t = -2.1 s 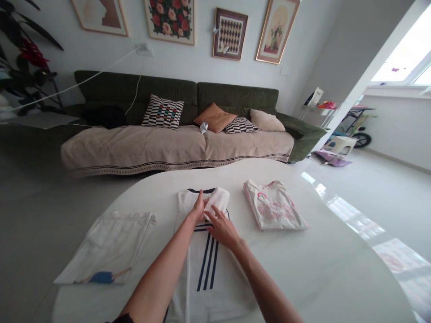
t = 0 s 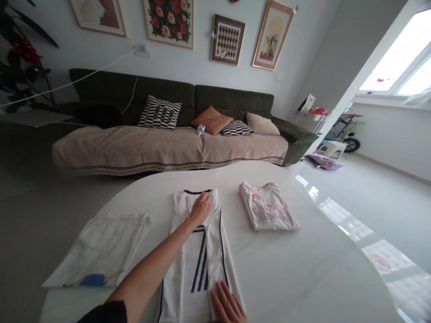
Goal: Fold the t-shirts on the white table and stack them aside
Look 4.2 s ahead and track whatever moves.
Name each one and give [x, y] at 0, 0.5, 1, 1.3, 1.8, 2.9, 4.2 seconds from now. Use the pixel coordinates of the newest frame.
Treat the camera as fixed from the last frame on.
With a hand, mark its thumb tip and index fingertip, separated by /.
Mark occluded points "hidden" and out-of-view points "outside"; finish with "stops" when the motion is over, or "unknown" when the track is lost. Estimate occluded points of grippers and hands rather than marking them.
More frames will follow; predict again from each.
left hand: [210, 205]/[211, 196] [223, 199]/[219, 189] [221, 210]/[215, 195] [193, 301]/[195, 271] outside/[182, 306] [176, 236]/[178, 232] [167, 266]/[163, 247]

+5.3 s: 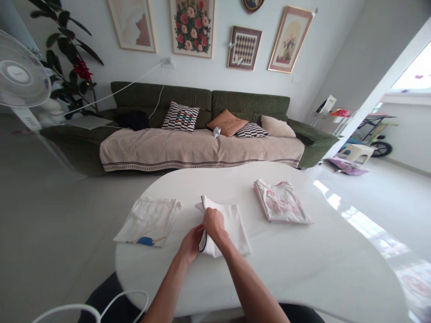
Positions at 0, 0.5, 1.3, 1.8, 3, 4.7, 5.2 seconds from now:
white number 7 jersey with navy trim: [226, 226] [228, 231] [232, 227] [274, 197] [286, 202] [291, 206] [291, 206]
white t-shirt with blue cartoon print: [150, 221] [150, 221] [150, 221] [150, 221] [150, 221] [249, 308] [244, 274]
right hand: [205, 212]/[205, 215] [249, 215]/[251, 219] [248, 225]/[253, 228] [293, 196]/[292, 195] [275, 212]/[275, 203] outside unknown

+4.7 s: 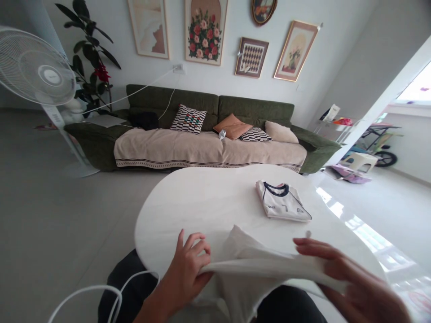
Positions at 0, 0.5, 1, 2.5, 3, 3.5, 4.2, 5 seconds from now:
white t-shirt with blue cartoon print: [249, 274] [246, 254] [234, 183] hidden hidden [217, 228] [220, 227] [217, 222]
left hand: [212, 270]/[211, 274] [196, 172]/[196, 176] [194, 202]/[198, 196] unknown

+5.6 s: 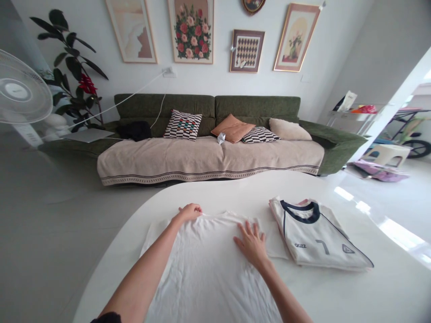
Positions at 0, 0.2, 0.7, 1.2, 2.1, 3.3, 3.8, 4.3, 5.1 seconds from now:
white t-shirt with blue cartoon print: [212, 267] [215, 262] [215, 262] [214, 261] [214, 270] [218, 308] [215, 316] [220, 318] [236, 316]
left hand: [201, 215]/[200, 215] [200, 215]/[201, 215] [195, 215]/[198, 216] [196, 214]/[199, 213] [199, 212]/[200, 206] [148, 273]/[141, 268] unknown
right hand: [238, 235]/[240, 225] [235, 216]/[229, 213] [231, 215]/[226, 214] [229, 210]/[227, 212] [244, 241]/[247, 225] outside outside outside outside

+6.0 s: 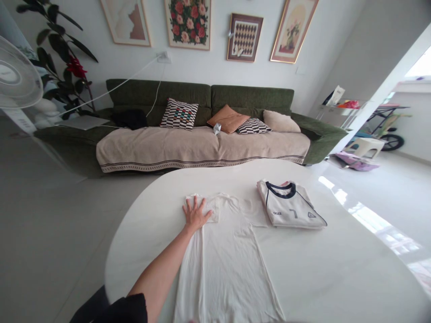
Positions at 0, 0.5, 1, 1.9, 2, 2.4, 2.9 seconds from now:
white t-shirt with blue cartoon print: [226, 256] [226, 251] [217, 251] [211, 260] [210, 258] [213, 247] [212, 241]
left hand: [212, 212]/[205, 199] [217, 216]/[213, 203] [212, 214]/[214, 206] [210, 196]/[210, 200] [206, 201]/[205, 203] [203, 207]/[202, 207] [202, 204]/[202, 205]

